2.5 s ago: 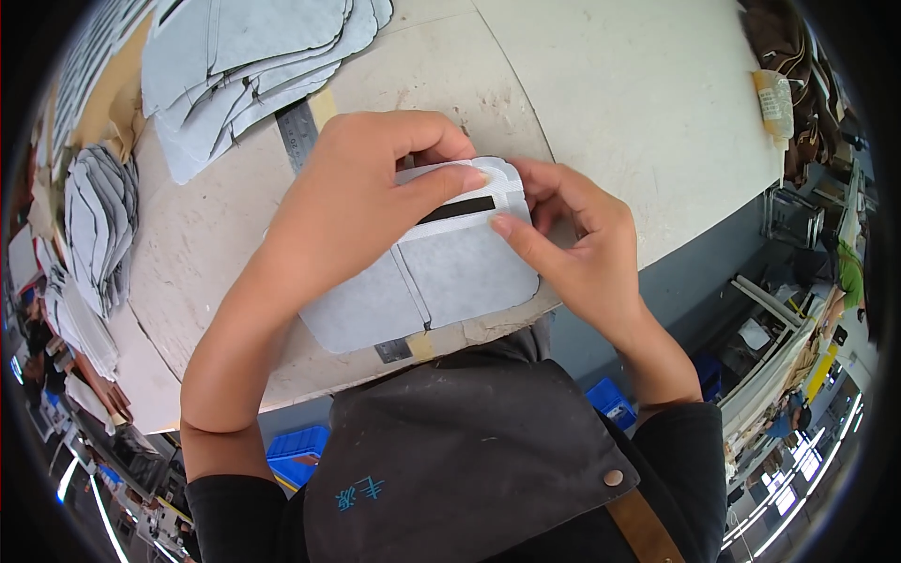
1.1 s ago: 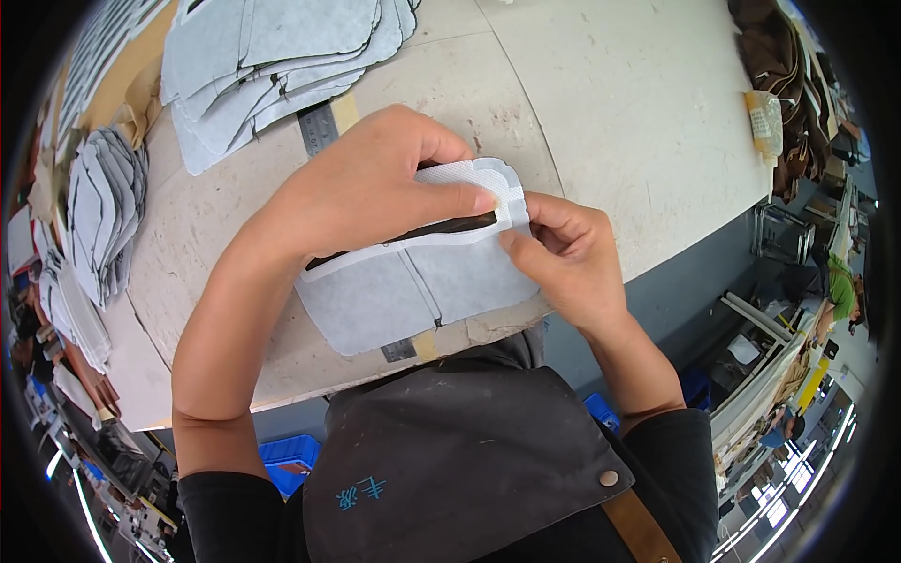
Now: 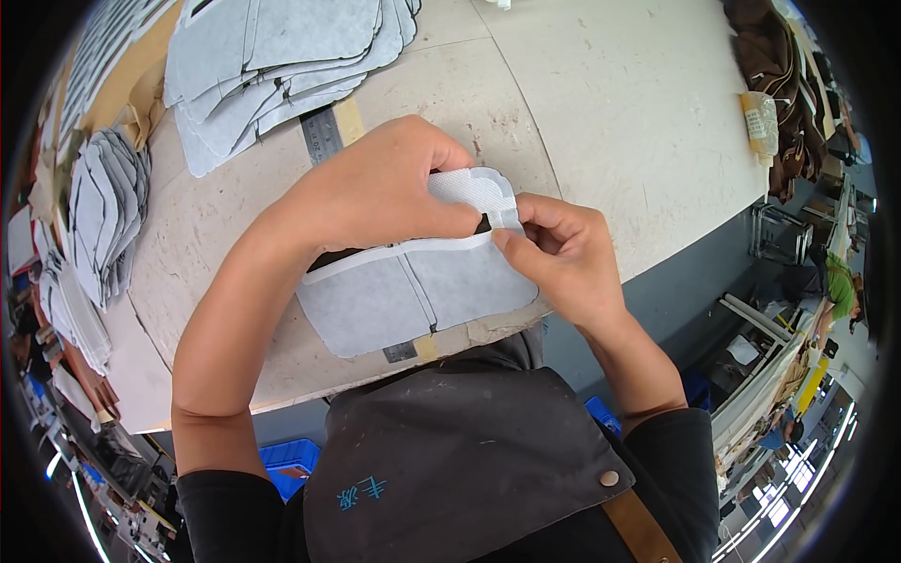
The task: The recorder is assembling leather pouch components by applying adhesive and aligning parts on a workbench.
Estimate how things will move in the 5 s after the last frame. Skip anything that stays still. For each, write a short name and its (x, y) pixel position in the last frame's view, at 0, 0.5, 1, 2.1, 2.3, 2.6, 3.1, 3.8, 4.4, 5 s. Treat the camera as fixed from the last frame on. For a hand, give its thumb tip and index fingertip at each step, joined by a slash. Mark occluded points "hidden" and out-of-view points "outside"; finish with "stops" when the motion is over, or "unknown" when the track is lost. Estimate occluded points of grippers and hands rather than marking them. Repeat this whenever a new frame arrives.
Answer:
grey-backed black leather pouch panel: (418, 262) (403, 257) stops
left hand: (454, 222)/(448, 213) (463, 249)/(482, 218) (452, 259)/(483, 213) (470, 282)/(495, 236) (468, 282)/(495, 238) (467, 280)/(497, 236) stops
right hand: (493, 237)/(485, 231) (503, 162)/(499, 155) (494, 160)/(493, 154) unknown

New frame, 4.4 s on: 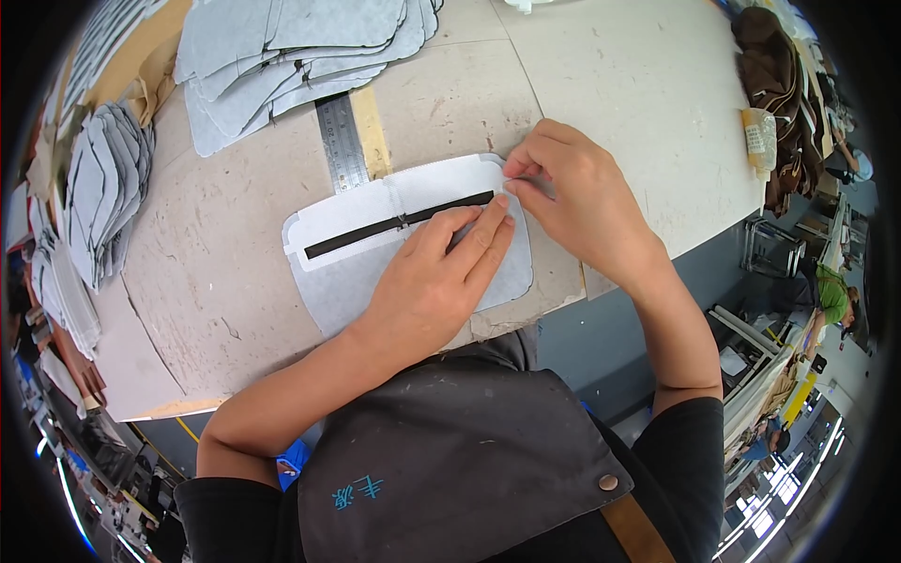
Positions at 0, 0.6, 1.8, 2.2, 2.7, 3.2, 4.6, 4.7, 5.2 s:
grey-backed black leather pouch panel: (407, 248) (406, 249) (412, 254) (420, 250) (422, 249) (415, 251) (412, 248) (410, 262) (420, 260)
left hand: (468, 267)/(501, 221) (469, 271)/(501, 227) (292, 299)/(305, 267) (299, 291)/(319, 263) (297, 242)/(303, 216) (318, 223)/(309, 195) (456, 172)/(459, 131) (460, 177)/(462, 147) (483, 176)/(472, 178)
right hand: (520, 181)/(521, 175) (496, 170)/(497, 163) (541, 230)/(520, 196) (557, 226)/(525, 191) (564, 227)/(538, 197) (545, 228)/(521, 199) (513, 184)/(502, 158) (512, 191)/(504, 160) (501, 217)/(490, 217)

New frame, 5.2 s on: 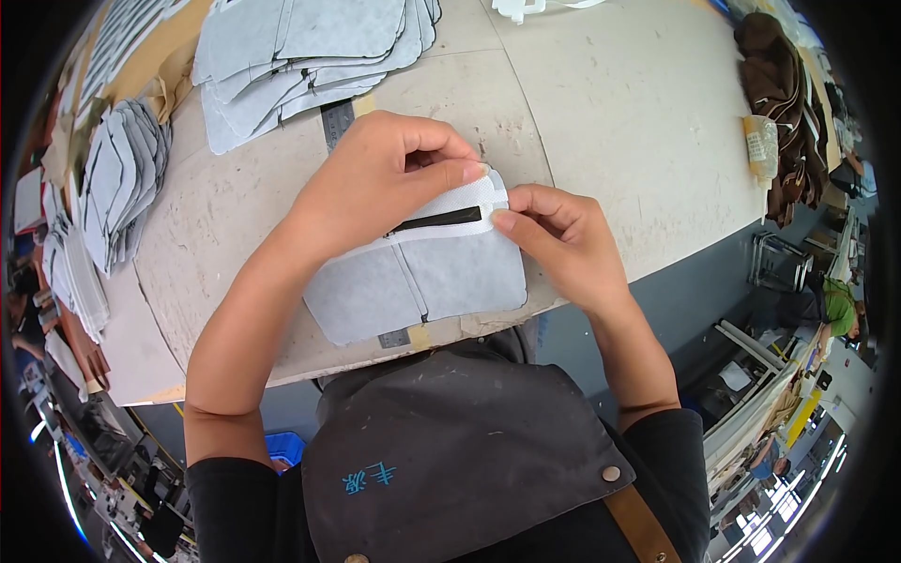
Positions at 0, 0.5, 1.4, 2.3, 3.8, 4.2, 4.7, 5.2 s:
grey-backed black leather pouch panel: (414, 259) (407, 246) stops
left hand: (475, 180)/(466, 182) (471, 212)/(481, 199) (441, 220)/(435, 212) (440, 192)/(463, 167) (459, 251)/(487, 212) (450, 253)/(485, 215) (465, 276)/(494, 231) (465, 279)/(484, 237)
right hand: (492, 220)/(483, 220) (495, 215)/(490, 207) (487, 204)/(488, 216) (492, 200)/(504, 202) (507, 165)/(506, 161) (505, 163)/(502, 162) (502, 167)/(502, 163) (518, 221)/(494, 182)

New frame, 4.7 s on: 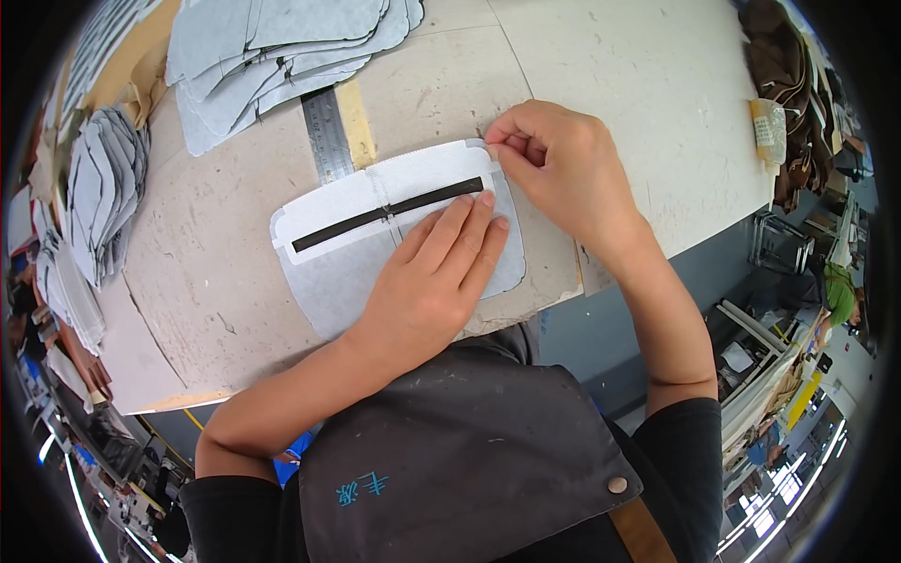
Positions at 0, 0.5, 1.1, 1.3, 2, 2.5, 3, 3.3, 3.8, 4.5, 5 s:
grey-backed black leather pouch panel: (398, 236) (397, 237) (398, 236) (397, 237) (398, 237) (401, 235) (403, 241) (403, 251) (405, 257) (406, 245) (412, 243)
left hand: (465, 268)/(495, 220) (465, 272)/(484, 227) (454, 254)/(472, 209) (450, 253)/(472, 213) (447, 252)/(469, 208) (440, 215)/(467, 183) (454, 146)/(460, 118) (467, 163)/(460, 159) (474, 170)/(466, 170) (312, 194)/(319, 190) (287, 240)/(297, 221)
right hand: (502, 151)/(502, 147) (520, 208)/(494, 168) (524, 213)/(497, 178) (511, 192)/(503, 174) (523, 234)/(505, 193) (522, 239)/(502, 195) (527, 208)/(518, 166) (488, 211)/(486, 158) (495, 207)/(487, 166) (504, 188)/(497, 156) (532, 165)/(514, 145)

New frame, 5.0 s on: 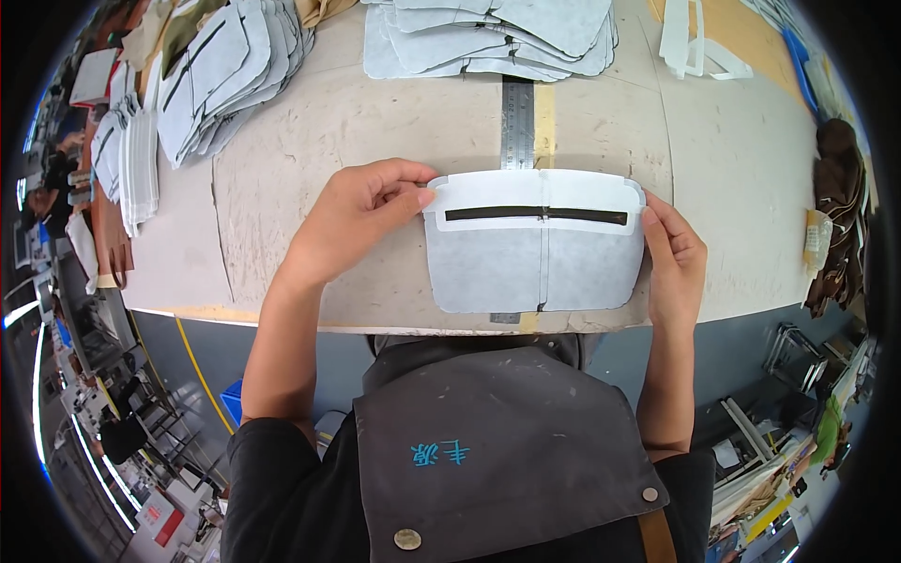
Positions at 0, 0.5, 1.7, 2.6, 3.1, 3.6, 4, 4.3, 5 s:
grey-backed black leather pouch panel: (535, 241) (694, 244) (599, 254) (598, 246) (598, 241) (601, 250) (597, 256) stops
left hand: (423, 194)/(433, 182) (432, 188)/(428, 140) (543, 228)/(563, 183) (553, 191)/(538, 157) (552, 182)/(539, 155) (569, 212)/(616, 203) (558, 260)/(608, 220) (550, 284)/(605, 242) (538, 311)/(591, 242)
right hand: (645, 211)/(633, 191) (783, 263)/(799, 237) (635, 279)/(664, 226) (628, 265)/(633, 227) (625, 264)/(624, 224) (626, 279)/(621, 236) (610, 278)/(630, 221) (611, 278)/(627, 220) unknown

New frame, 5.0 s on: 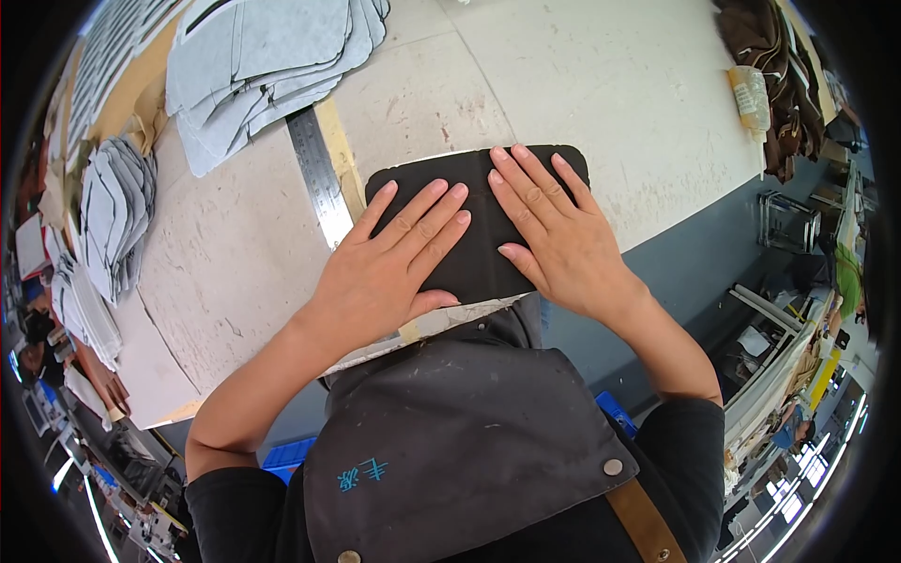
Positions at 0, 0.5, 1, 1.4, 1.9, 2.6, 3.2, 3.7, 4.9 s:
grey-backed black leather pouch panel: (479, 228) (474, 219) (232, 48) (251, 40) stops
white slotted reinforcement strip: outside outside outside outside (534, 24) (574, 131) (530, 124) (458, 99) (599, 144)
white slotted reinforcement strip: outside outside outside outside (467, 47) (553, 123) (604, 134) (651, 163) (602, 126)
left hand: (442, 305)/(461, 217) (415, 198)/(396, 165) (308, 58)/outside (338, 41)/outside (492, 11)/(503, 16) (589, 138)/(571, 111) (543, 103)/(532, 85) (434, 55)/(435, 36) (639, 142)/(630, 146)

